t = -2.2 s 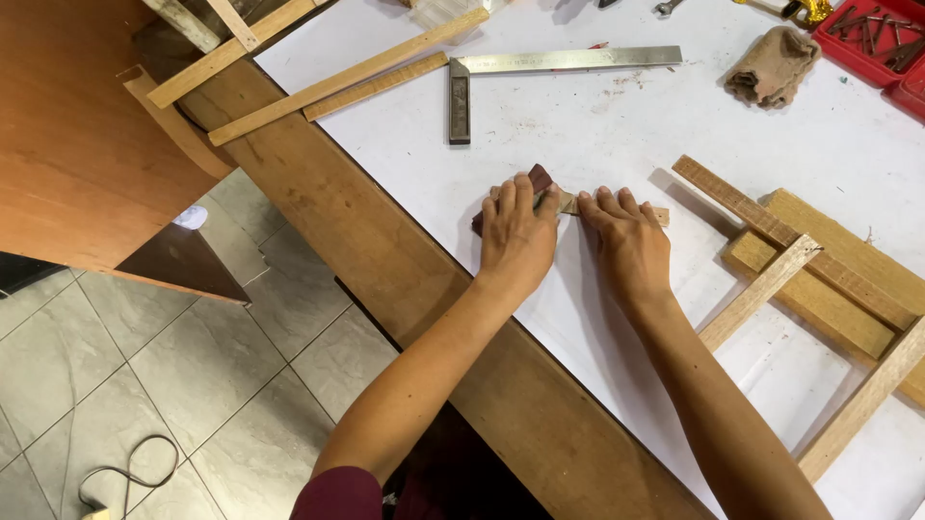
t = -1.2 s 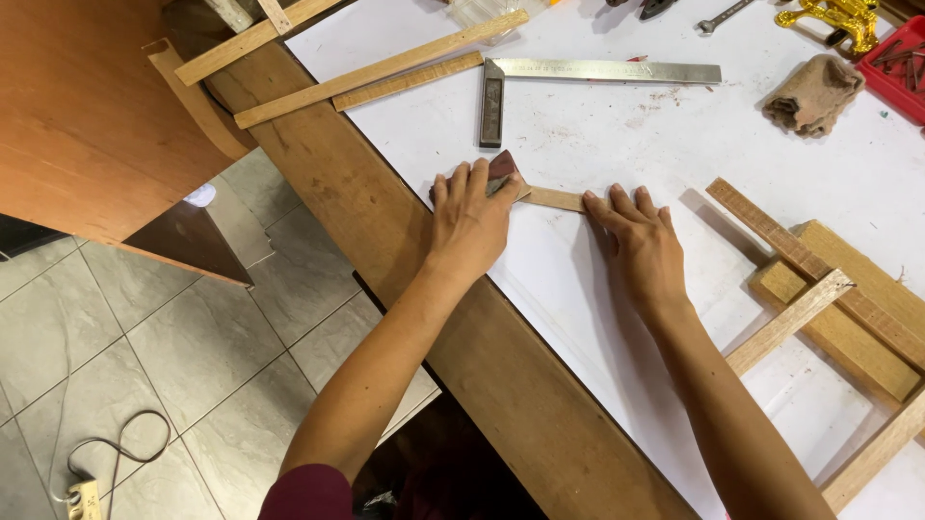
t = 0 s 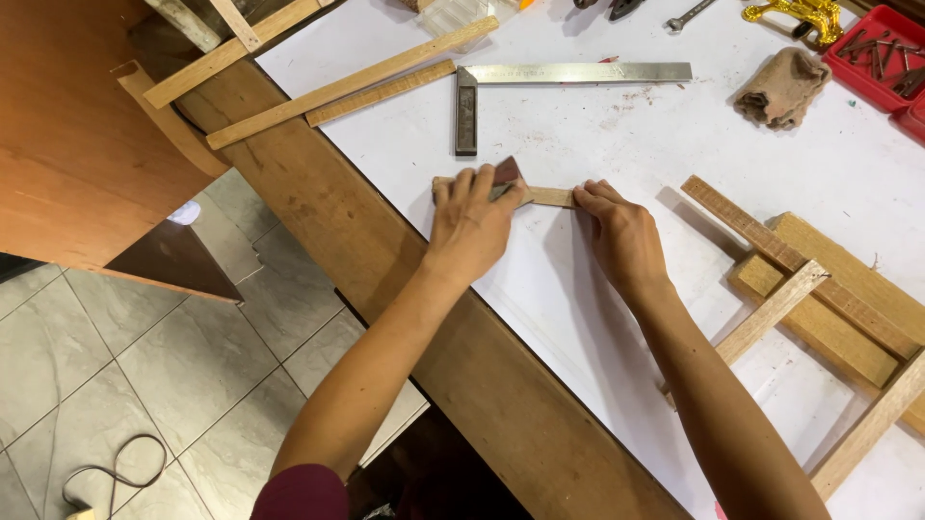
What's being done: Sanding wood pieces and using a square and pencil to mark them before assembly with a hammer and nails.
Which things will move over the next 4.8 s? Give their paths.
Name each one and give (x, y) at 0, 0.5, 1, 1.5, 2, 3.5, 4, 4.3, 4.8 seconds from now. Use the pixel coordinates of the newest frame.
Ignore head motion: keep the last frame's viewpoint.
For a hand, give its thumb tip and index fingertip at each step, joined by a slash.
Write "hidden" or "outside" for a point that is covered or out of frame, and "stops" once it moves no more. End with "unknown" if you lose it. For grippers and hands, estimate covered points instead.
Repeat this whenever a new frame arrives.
folded sandpaper: (488, 186) (507, 181) (536, 184) (546, 183) (550, 189) (590, 200) (611, 212) (588, 203) (623, 200)
left hand: (501, 211)/(522, 185) (520, 211)/(535, 181) (546, 216)/(562, 185) (564, 213)/(572, 183) (509, 195)/(524, 176) (514, 204)/(519, 205) (510, 198)/(516, 203) (521, 198)/(530, 192) (518, 193)/(530, 192)
right hand: (583, 205)/(575, 190) (590, 201)/(582, 184) (597, 195)/(592, 159) (596, 204)/(591, 159) (500, 237)/(541, 166) (534, 234)/(559, 203) (585, 233)/(603, 180) (568, 225)/(572, 176) (608, 215)/(606, 171)

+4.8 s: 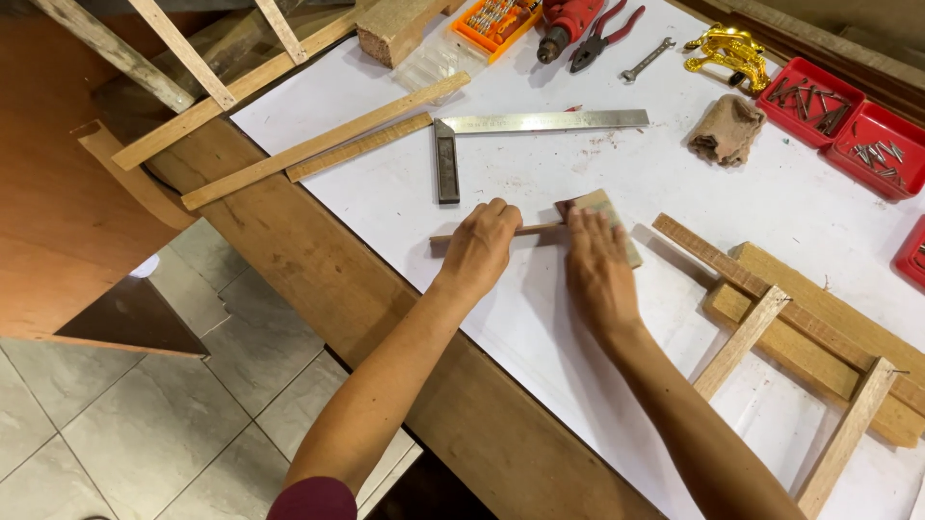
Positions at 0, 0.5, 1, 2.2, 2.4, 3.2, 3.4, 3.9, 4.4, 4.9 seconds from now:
short wooden strip: (520, 235) (520, 236) (514, 235) (523, 217) (523, 216) (515, 224) (515, 222) (520, 223) (514, 229) (518, 236)
folded sandpaper: (598, 230) (586, 234) (553, 243) (515, 212) (487, 209) (469, 218) (463, 217) (458, 222) (480, 230) (482, 231)
left hand: (500, 228)/(512, 227) (500, 227)/(511, 227) (499, 222)/(512, 223) (537, 235)/(524, 223) (506, 230)/(499, 208) (486, 234)/(476, 224) (483, 232)/(473, 230) (479, 236)/(468, 215) (494, 247)/(488, 212) (499, 249)/(499, 219)
right hand: (585, 245)/(580, 204) (573, 252)/(569, 211) (595, 246)/(582, 195) (578, 226)/(558, 211) (573, 224)/(562, 214) (568, 228)/(557, 219) (573, 229)/(558, 216) (565, 235)/(555, 227) stops

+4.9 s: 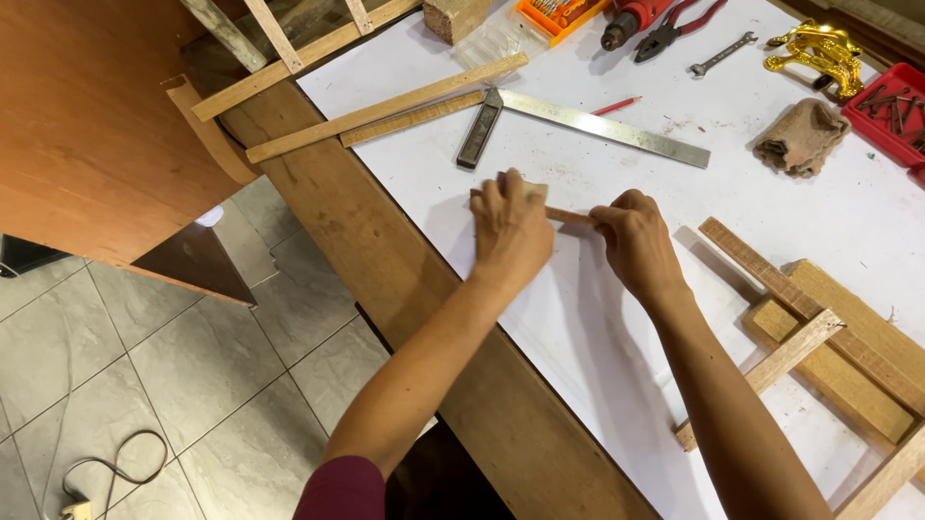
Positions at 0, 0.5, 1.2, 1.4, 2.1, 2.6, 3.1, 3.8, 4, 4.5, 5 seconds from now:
short wooden strip: (555, 215) (556, 215) (553, 211) (557, 211) (551, 210) (548, 202) (554, 197) (553, 214) (554, 219) (557, 227) (559, 227)
folded sandpaper: (519, 207) (536, 205) (494, 195) (543, 210) (534, 206) (573, 216) (582, 232) (598, 237) (598, 237) (614, 235) (593, 240)
left hand: (533, 226)/(538, 196) (549, 229)/(543, 196) (512, 215)/(503, 187) (558, 240)/(553, 206) (553, 223)/(543, 198) (587, 235)/(581, 202) (569, 216)/(574, 190) (532, 204)/(541, 201) (540, 219)/(550, 216) (545, 210)/(553, 212) (548, 215)/(555, 214)
right hand: (598, 224)/(590, 213) (599, 219)/(588, 211) (598, 219)/(590, 211) (594, 221)/(585, 213) (614, 226)/(610, 217) (621, 225)/(621, 184) (634, 229)/(610, 188) (585, 245)/(594, 199) (586, 245)/(597, 198) (608, 245)/(607, 198) (588, 251)/(589, 207)

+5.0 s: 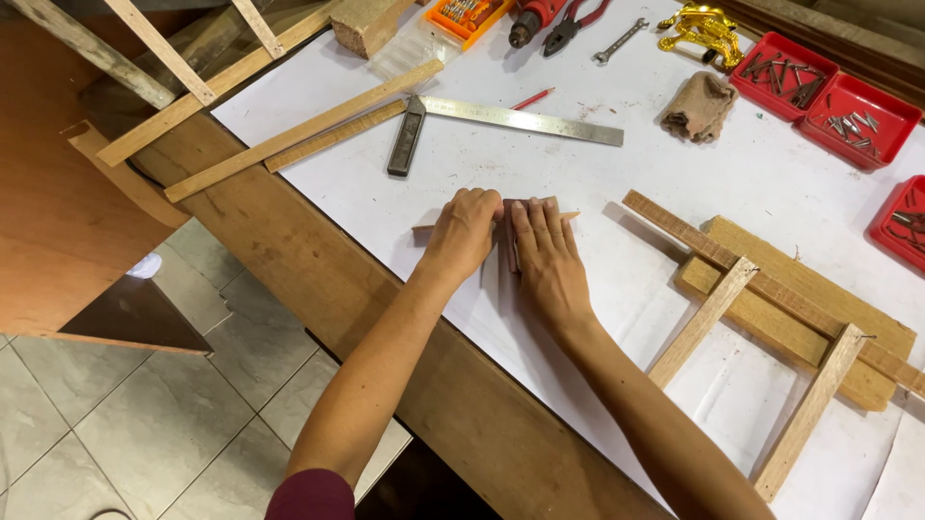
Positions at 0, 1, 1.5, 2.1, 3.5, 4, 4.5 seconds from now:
short wooden strip: (499, 225) (570, 245) (658, 267) (806, 326) outside outside outside
folded sandpaper: (532, 233) (613, 254) (723, 290) (878, 369) outside outside outside
left hand: (487, 216)/(493, 214) (572, 258)/(577, 232) (659, 281)/(662, 258) (804, 342)/(814, 307) outside outside outside
right hand: (529, 244)/(523, 203) (601, 263)/(611, 218) (699, 290)/(731, 251) (855, 365)/(904, 328) outside outside outside

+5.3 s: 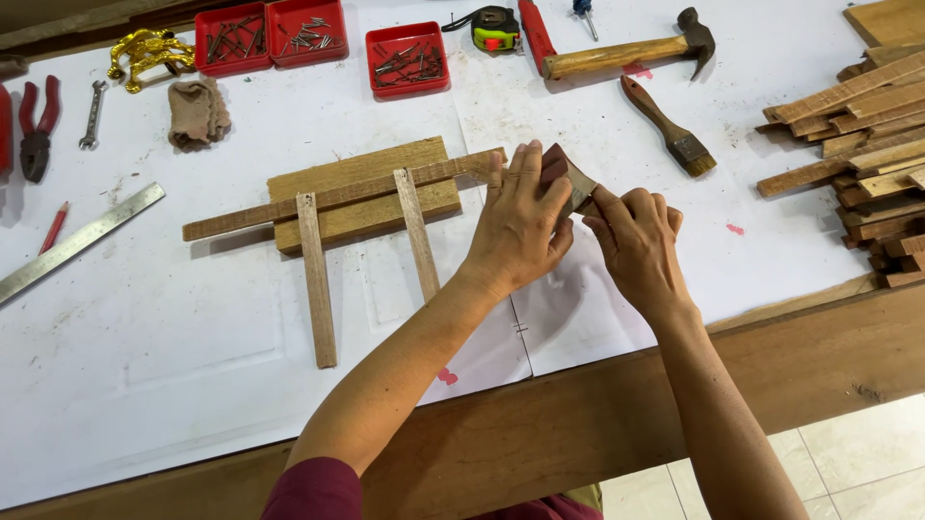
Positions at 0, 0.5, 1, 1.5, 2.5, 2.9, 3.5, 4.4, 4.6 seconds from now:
short wooden strip: (585, 204) (521, 204) (437, 220) (366, 254) (217, 333) (96, 375) outside outside outside
folded sandpaper: (558, 183) (485, 189) (391, 211) (329, 248) (203, 331) (90, 381) outside outside outside
left hand: (565, 219)/(564, 180) (495, 223)/(486, 189) (411, 238)/(385, 205) (350, 275)/(327, 247) (236, 356)/(197, 329) (134, 400)/(80, 378) outside outside outside
right hand: (585, 222)/(594, 190) (539, 221)/(531, 184) (477, 228)/(459, 203) (417, 252)/(393, 229) (282, 308)/(252, 296) (171, 340)/(138, 334) (9, 399)/outside outside outside

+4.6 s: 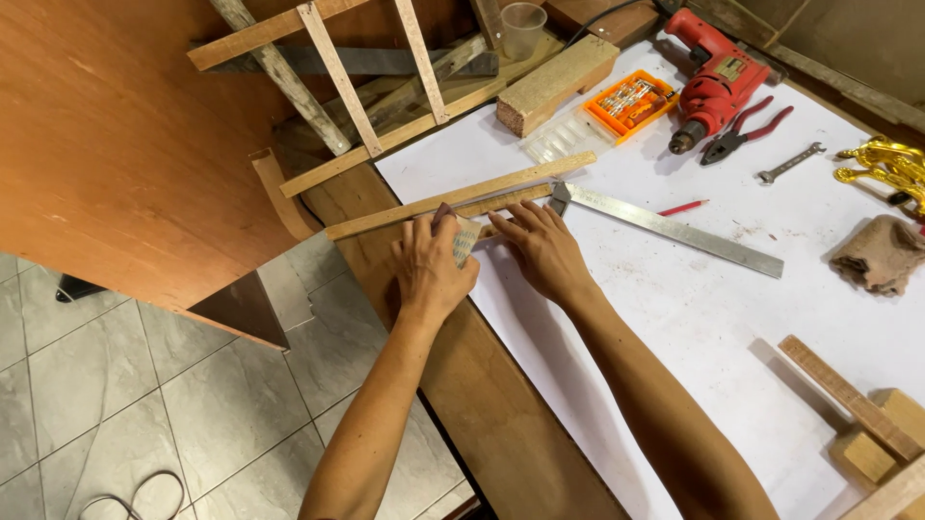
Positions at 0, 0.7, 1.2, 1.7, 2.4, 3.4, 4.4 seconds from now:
short wooden strip: (486, 233) (464, 221) stops
folded sandpaper: (457, 234) (652, 258) (859, 357) outside outside outside outside
left hand: (468, 261)/(457, 233) (630, 285)/(640, 244) (772, 362)/(813, 323) outside outside outside outside
right hand: (507, 243)/(494, 213) (650, 276)/(660, 235) (809, 364)/(834, 322) outside outside outside outside

